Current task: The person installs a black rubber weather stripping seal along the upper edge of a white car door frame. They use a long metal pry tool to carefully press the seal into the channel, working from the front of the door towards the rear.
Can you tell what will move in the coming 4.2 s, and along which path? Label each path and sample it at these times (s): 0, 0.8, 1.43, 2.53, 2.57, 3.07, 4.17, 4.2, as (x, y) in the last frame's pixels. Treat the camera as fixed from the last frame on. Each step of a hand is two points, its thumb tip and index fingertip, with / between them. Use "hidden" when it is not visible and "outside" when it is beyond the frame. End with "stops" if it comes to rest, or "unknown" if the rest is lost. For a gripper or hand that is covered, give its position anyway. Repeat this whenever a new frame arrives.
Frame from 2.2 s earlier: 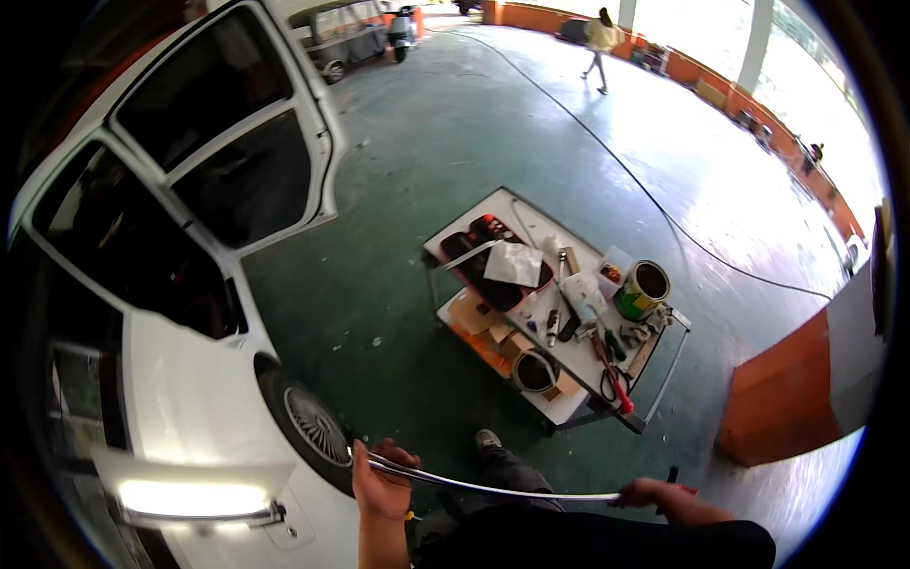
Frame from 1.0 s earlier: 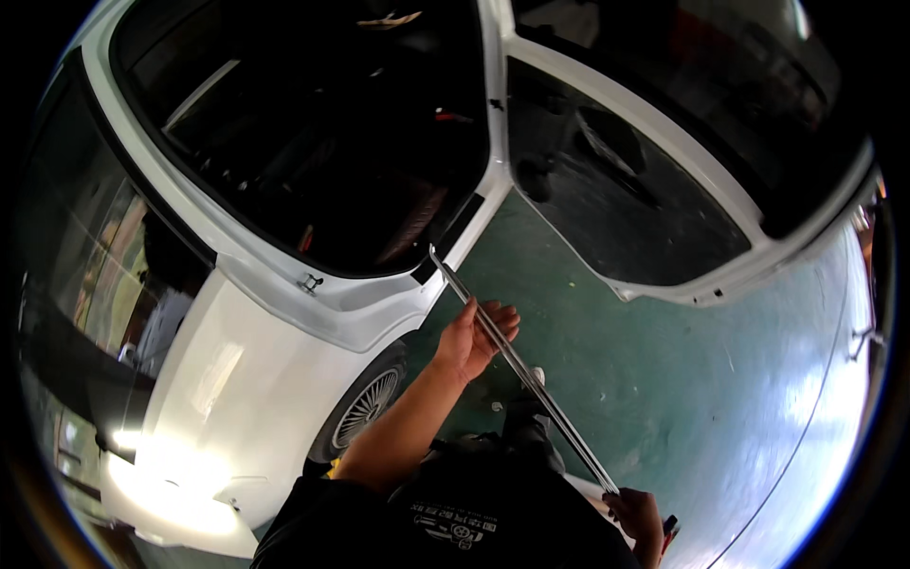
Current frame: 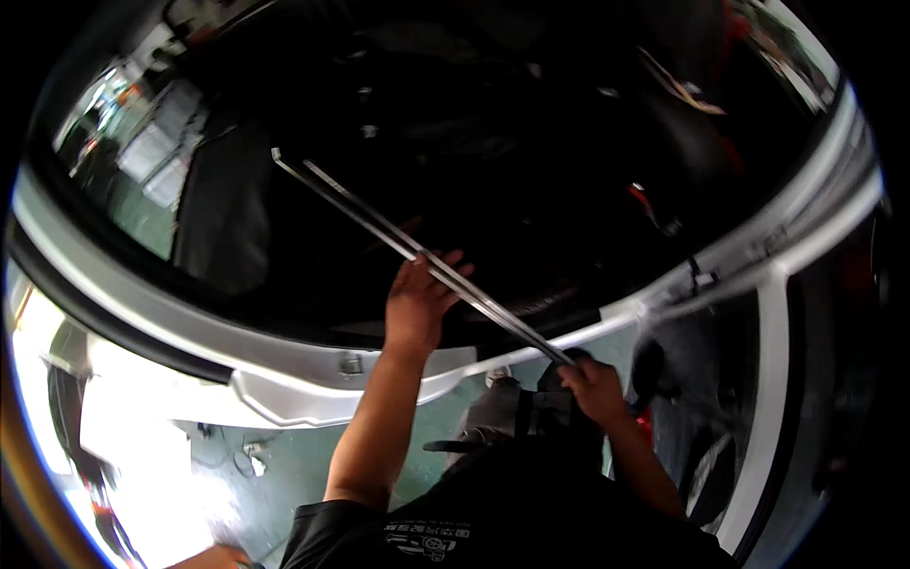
long steel rod with bent tip: (424, 266) (363, 249) (404, 247) (424, 313) (415, 316) hidden hidden hidden
long steel pry rod with blue and black handle: (444, 267) (410, 226) (364, 200) (332, 247) stops
left hand: (420, 259)/(439, 254) (403, 245)/(429, 243) (478, 239)/(492, 232) (432, 288)/(459, 275) (422, 295)/(448, 281) (376, 327)/(363, 324) (372, 350)/(370, 342) (373, 348)/(371, 342)
right hand: (564, 371)/(572, 382) (536, 243)/(537, 245) (456, 210)/(458, 209) (538, 269)/(531, 281) (539, 270)/(532, 281) (544, 253)/(541, 262) (513, 253)/(511, 256) (512, 253)/(511, 256)

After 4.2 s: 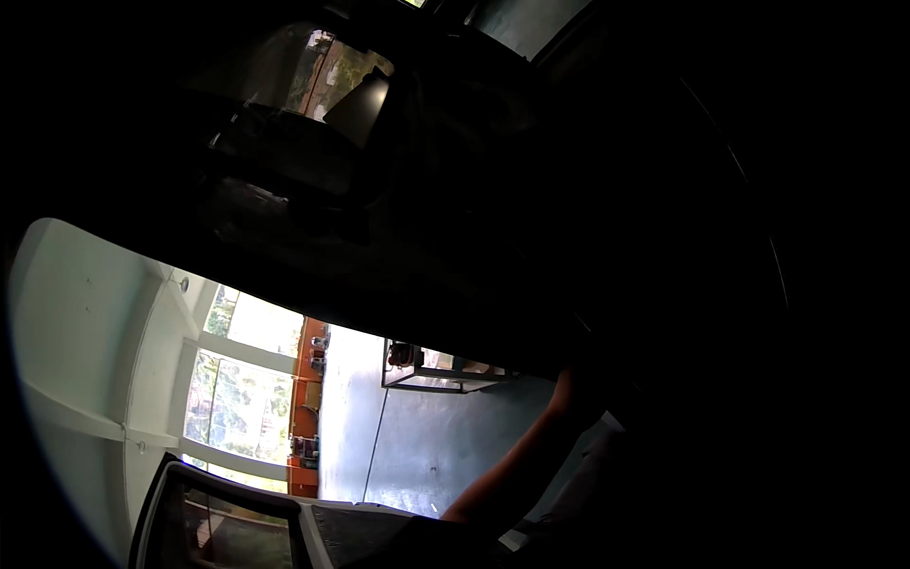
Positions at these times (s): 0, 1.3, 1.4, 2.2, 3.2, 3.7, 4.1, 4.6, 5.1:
white LED light board: hidden (397, 131) (397, 131) (397, 131) (397, 131) (381, 121) (373, 114) (363, 127) (381, 205)
left hand: (594, 342)/(615, 331) (694, 286)/(685, 266) (695, 289)/(687, 268) (692, 284)/(693, 270) (494, 443)/(540, 445) (395, 130)/(397, 128) (392, 119)/(391, 120) (400, 126)/(390, 133) (525, 345)/(527, 345)
right hand: (722, 507)/(727, 499) (783, 432)/(784, 434) (795, 448)/(810, 439) (807, 447)/(823, 440) (693, 399)/(708, 387) (546, 50)/(547, 44) (510, 13)/(506, 11) (512, 28)/(519, 19) (479, 285)/(500, 195)

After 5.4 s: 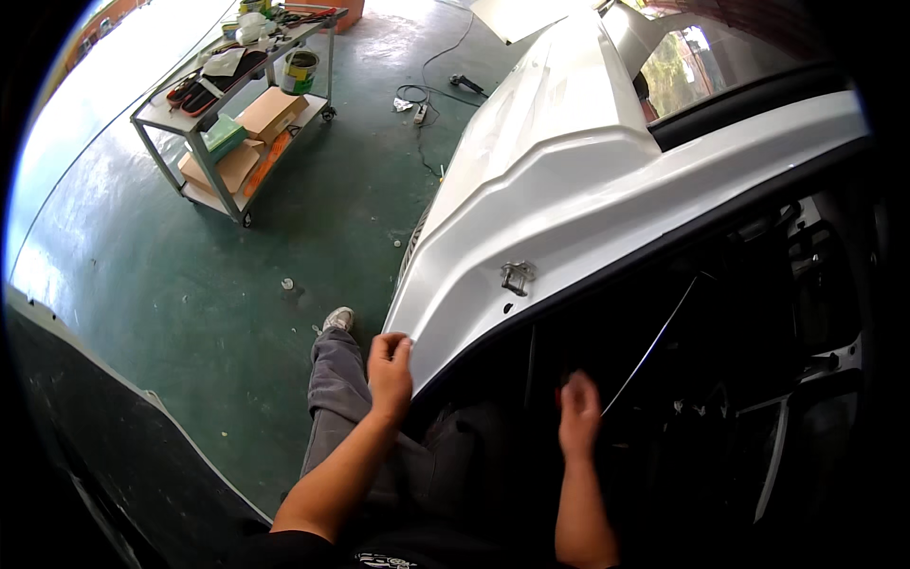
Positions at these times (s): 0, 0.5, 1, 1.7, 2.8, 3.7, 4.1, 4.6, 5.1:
long steel rod with bent tip: (532, 373) (524, 378) (517, 406) (522, 413) hidden hidden hidden hidden hidden
long steel pry rod with blue and black handle: (651, 349) (651, 349) (651, 349) (625, 390) (546, 364) (549, 367) (551, 369) (552, 373) (556, 376)
left hand: (406, 341)/(406, 339) (537, 350)/(521, 341) (529, 413)/(517, 412) (505, 424)/(506, 415) (507, 355)/(514, 372) (563, 302)/(568, 304) (555, 302)/(575, 311) (540, 291)/(579, 323) (546, 289)/(580, 316)
right hand: (566, 389)/(577, 375) (509, 464)/(510, 459) (485, 530)/(474, 538) (527, 478)/(531, 476) (496, 488)/(494, 476) (552, 454)/(538, 447) (552, 461)/(542, 462) (544, 460)/(535, 467) (549, 465)/(542, 472)

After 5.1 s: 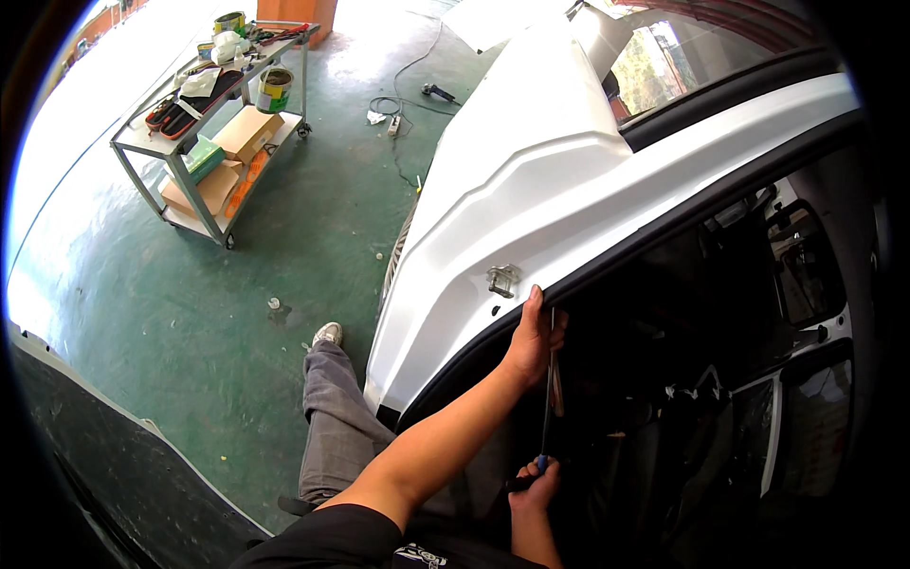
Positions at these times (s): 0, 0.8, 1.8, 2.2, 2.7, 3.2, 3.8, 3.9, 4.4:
left hand: (535, 287)/(568, 309) (532, 285)/(570, 311) (534, 285)/(556, 324) (535, 286)/(568, 294) (534, 286)/(562, 312) stops
right hand: (551, 454)/(546, 461) (555, 473)/(557, 451) (551, 459)/(551, 444) (555, 458)/(553, 442) (553, 458)/(551, 441) (553, 456)/(548, 458) (551, 457)/(548, 443) stops

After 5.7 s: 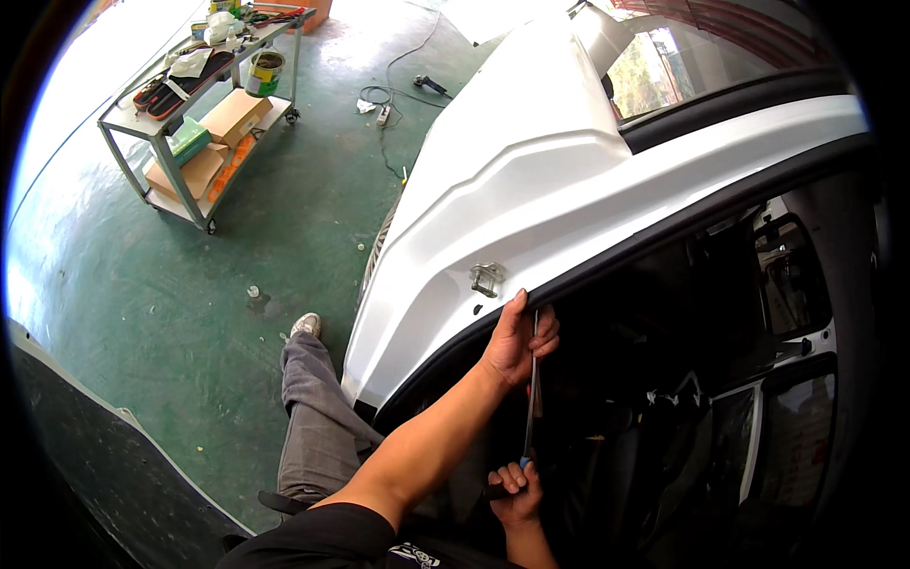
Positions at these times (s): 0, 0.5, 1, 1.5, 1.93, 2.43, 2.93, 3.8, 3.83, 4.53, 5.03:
left hand: (517, 287)/(538, 327) (516, 287)/(540, 321) (515, 287)/(541, 321) (515, 288)/(534, 330) (515, 289)/(549, 306) (517, 288)/(554, 298) (517, 287)/(536, 324) (515, 287)/(544, 313) (515, 286)/(545, 312) (517, 286)/(548, 308) (514, 287)/(538, 323)

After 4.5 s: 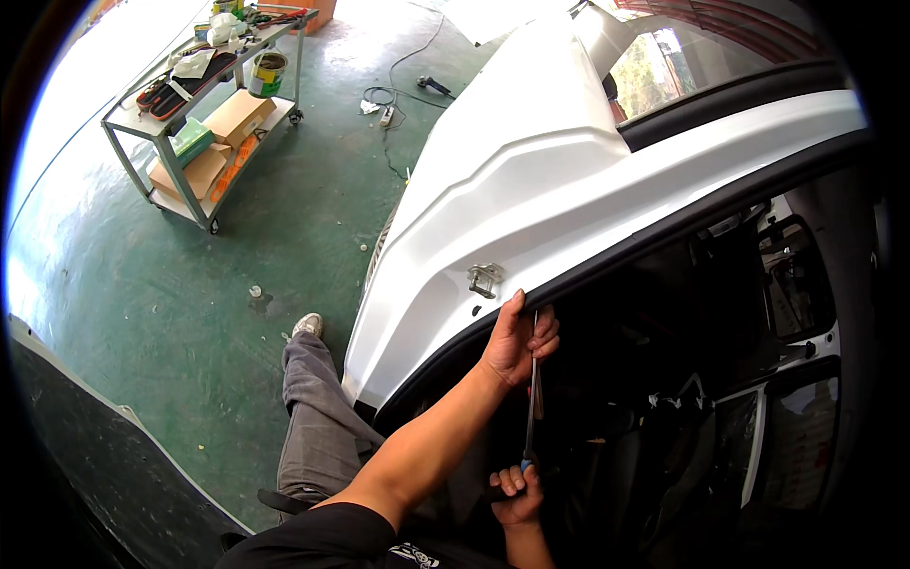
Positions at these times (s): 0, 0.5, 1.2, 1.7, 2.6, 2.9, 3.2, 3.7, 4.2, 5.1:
left hand: (516, 287)/(547, 309) (513, 288)/(537, 324) (512, 288)/(533, 329) (512, 290)/(539, 322) (519, 291)/(552, 293) (519, 290)/(551, 295) (520, 290)/(542, 306) (521, 292)/(545, 299) stops

